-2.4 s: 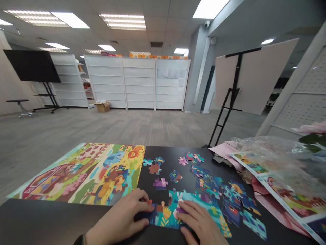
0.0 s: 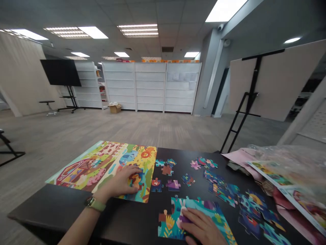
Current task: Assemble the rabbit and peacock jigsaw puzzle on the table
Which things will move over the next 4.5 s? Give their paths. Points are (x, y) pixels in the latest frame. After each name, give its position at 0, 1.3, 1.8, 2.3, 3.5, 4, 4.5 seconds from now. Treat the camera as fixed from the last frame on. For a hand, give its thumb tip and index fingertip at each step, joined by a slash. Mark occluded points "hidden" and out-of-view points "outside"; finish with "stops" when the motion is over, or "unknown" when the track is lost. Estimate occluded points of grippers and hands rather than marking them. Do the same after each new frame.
orange and blue puzzle piece: (135, 180) (165, 199) (169, 201) (172, 207) (182, 210) (181, 202) (181, 202)
left hand: (136, 189)/(142, 173) (163, 209)/(168, 191) (170, 219)/(173, 196) (172, 223)/(175, 207) (173, 214)/(185, 218) (155, 186)/(165, 183) (170, 204)/(178, 199)
right hand: (188, 236)/(180, 225) (201, 243)/(192, 231) unknown

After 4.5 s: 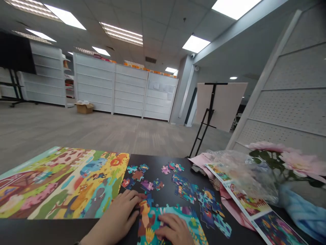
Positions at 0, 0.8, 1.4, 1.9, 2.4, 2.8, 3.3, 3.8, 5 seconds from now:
dark blue and brown puzzle piece: (158, 184) (158, 186) (142, 192) (142, 188) (142, 188) (142, 188) (142, 188) (144, 187) (144, 184)
purple puzzle piece: (147, 185) (147, 185) (147, 185) (146, 183) (159, 177) stops
left hand: (137, 212)/(145, 206) (132, 233)/(143, 209) (140, 221)/(149, 215) (138, 224)/(145, 199) (139, 223)/(145, 194) (139, 221)/(146, 193) (134, 215)/(143, 190) (133, 210)/(141, 190) (125, 191)/(128, 176)
right hand: outside/(156, 236) (165, 188)/(158, 184) (147, 193)/(143, 194) (156, 193)/(143, 185) (166, 187)/(159, 183) (165, 187)/(158, 182) (152, 200)/(141, 197) (153, 198)/(142, 197) (156, 192)/(148, 188)

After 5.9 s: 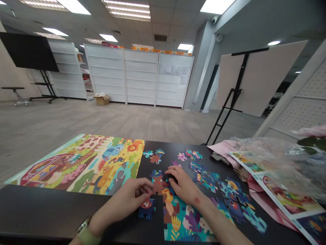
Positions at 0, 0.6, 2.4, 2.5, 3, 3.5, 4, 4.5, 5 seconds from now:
dark blue puzzle piece with red animal: (147, 208) (151, 207) (141, 190) stops
brown puzzle piece with teal edge: (155, 159) (155, 159) (156, 163) (155, 165) (153, 177) (169, 208) (169, 199) stops
left hand: (149, 196)/(155, 191) (146, 218)/(148, 206) (152, 169)/(156, 168) (151, 171)/(155, 170) (150, 175)/(155, 170) (173, 203)/(173, 187) (162, 197)/(170, 195) (164, 198)/(172, 200) (162, 206)/(170, 202)

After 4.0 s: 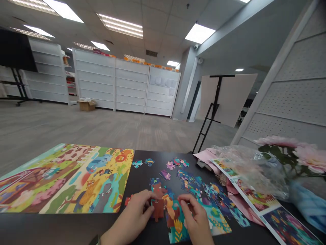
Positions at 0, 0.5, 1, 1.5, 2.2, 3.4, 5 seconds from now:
left hand: (151, 207)/(159, 204) (153, 207)/(161, 209) (151, 217)/(159, 212) (152, 213)/(149, 213) (153, 215)/(151, 218) (152, 218)/(163, 216) unknown
right hand: (179, 200)/(176, 202) (180, 200)/(176, 205) (179, 201)/(175, 206) stops

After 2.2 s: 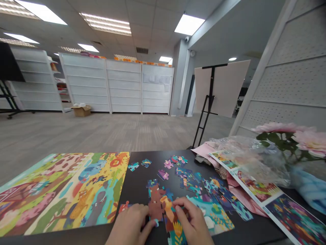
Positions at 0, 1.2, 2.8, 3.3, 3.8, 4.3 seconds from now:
dark blue puzzle piece with red animal: (124, 208) (124, 208) (124, 208) (125, 212) (126, 216) (138, 213)
left hand: (151, 221)/(149, 223) (149, 224)/(161, 221) unknown

